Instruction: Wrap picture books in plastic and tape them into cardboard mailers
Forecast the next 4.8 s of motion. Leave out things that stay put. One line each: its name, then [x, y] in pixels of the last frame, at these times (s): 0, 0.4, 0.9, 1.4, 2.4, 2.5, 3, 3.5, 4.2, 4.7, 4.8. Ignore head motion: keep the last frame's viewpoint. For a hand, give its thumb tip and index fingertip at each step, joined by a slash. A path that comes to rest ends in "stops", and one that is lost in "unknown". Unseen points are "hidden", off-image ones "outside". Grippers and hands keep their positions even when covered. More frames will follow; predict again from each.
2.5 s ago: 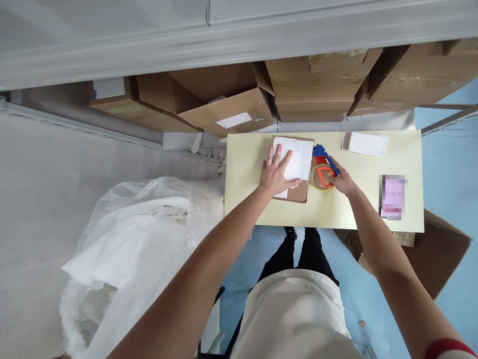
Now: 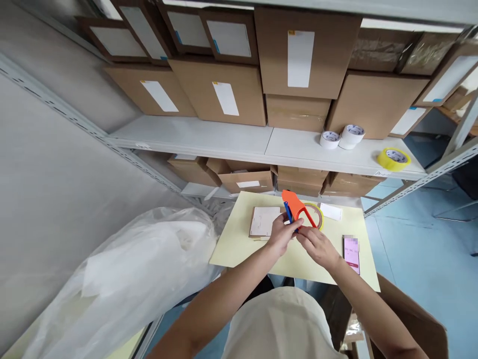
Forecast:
cardboard mailer with white labels: [267, 222] [267, 222] [267, 222] [267, 222] [288, 232] stops
orange and blue tape dispenser: [300, 211] [298, 169] [302, 140] stops
left hand: [304, 216]/[297, 215] [294, 174]/[291, 167] [299, 138]/[301, 139] [250, 225]/[248, 220] [271, 228]/[270, 230] [271, 228]/[267, 223] [297, 212]/[295, 203] [320, 214]/[315, 217] [315, 199]/[315, 200] [328, 207]/[326, 212] [327, 206]/[324, 211]
right hand: [301, 240]/[290, 237] [299, 190]/[306, 172] [301, 152]/[313, 140] [295, 240]/[302, 222] [306, 230]/[309, 231] [306, 230]/[309, 229] [324, 220]/[327, 215] [327, 223]/[324, 216] [333, 209]/[330, 207] [329, 209]/[327, 211] [330, 208]/[328, 211]

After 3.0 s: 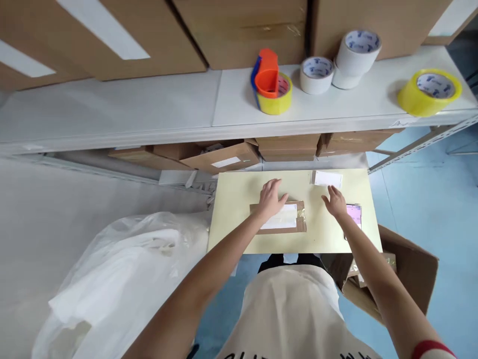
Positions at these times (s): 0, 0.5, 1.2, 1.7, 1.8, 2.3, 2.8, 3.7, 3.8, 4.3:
white adhesive label: [328, 179] [325, 182] [320, 179] [321, 185] [322, 186] [307, 175] [319, 209] [277, 243] [277, 244] [263, 241]
left hand: [286, 194]/[282, 182] [316, 186]/[311, 190] [307, 172]/[308, 172] [325, 179]/[322, 187] [324, 178]/[321, 185] [310, 162]/[307, 168] [312, 209]/[308, 202] [250, 263]/[257, 256] [251, 264]/[258, 256] [268, 259]/[269, 257]
right hand: [321, 193]/[325, 185] [325, 193]/[321, 185] [331, 182]/[327, 178] [326, 182]/[324, 184] [327, 181]/[326, 184] [339, 183]/[338, 177] [327, 201]/[331, 190] [268, 260]/[259, 256] [269, 261]/[260, 257] [267, 259]/[270, 256]

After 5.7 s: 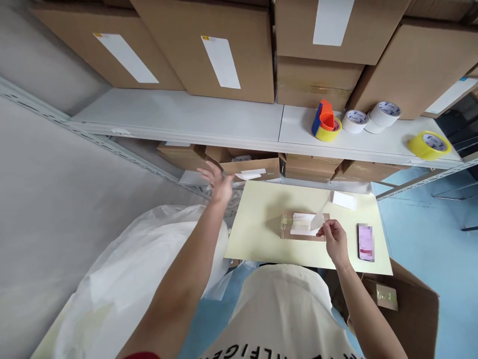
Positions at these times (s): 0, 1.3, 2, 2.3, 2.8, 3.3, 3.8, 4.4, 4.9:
cardboard mailer with white labels: [304, 225] [304, 225] [304, 225] [304, 225] [304, 225] [305, 234] [300, 242] [379, 318] [379, 318]
white adhesive label: [319, 217] [309, 225] [308, 225] [306, 226] [306, 225] [305, 228] [319, 241] hidden hidden
left hand: [237, 175]/[218, 162] [298, 228]/[289, 217] [294, 224]/[285, 210] [297, 229]/[291, 212] [299, 249]/[303, 229] [295, 225]/[282, 207] [305, 239]/[298, 224] [424, 345]/[435, 322] [385, 283]/[387, 264]
right hand: [324, 221]/[324, 227] [322, 228]/[319, 231] [318, 227]/[316, 229] [315, 233]/[313, 225] [307, 247]/[309, 226] [322, 232]/[334, 223] [337, 250]/[343, 242] outside [411, 313]/[411, 303]

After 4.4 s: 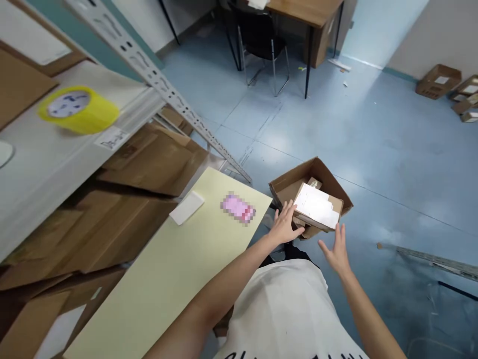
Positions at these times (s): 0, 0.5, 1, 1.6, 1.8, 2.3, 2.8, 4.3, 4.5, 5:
left hand: [301, 229]/[297, 205] [259, 230]/[251, 212] [209, 274]/[205, 266] outside outside outside outside outside outside outside
right hand: [319, 238]/[336, 222] [284, 222]/[284, 211] [236, 224]/[237, 217] outside outside outside outside outside outside outside

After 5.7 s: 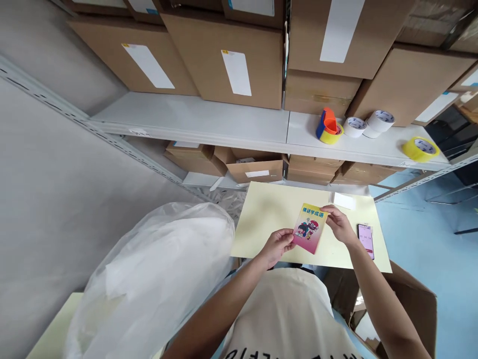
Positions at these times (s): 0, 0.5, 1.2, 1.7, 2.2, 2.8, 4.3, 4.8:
yellow and pink picture book: [309, 228] [308, 220] [311, 223] [310, 224] [307, 230] [310, 225] [285, 230] [283, 226]
left hand: [297, 235]/[297, 234] [299, 229]/[298, 230] [303, 239]/[303, 245] [298, 235]/[296, 246] [306, 246]/[305, 246] [300, 228]/[299, 232] unknown
right hand: [325, 216]/[320, 214] [318, 207]/[315, 202] [323, 208]/[321, 207] [323, 218]/[318, 201] [316, 214]/[314, 215] [319, 209]/[314, 202] [293, 238]/[290, 230] [289, 240]/[287, 230]

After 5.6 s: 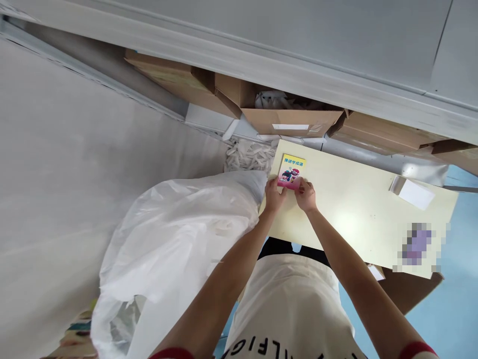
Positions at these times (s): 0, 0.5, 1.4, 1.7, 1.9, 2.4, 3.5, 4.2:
orange and blue tape dispenser: outside outside outside outside outside [404, 236] [389, 227] [418, 271]
left hand: [284, 187]/[280, 176] [285, 189]/[281, 177] outside outside outside [411, 254]/[391, 238] [386, 233]/[377, 229] [339, 286]/[332, 260]
right hand: [296, 189]/[296, 178] [296, 190]/[298, 177] outside unknown

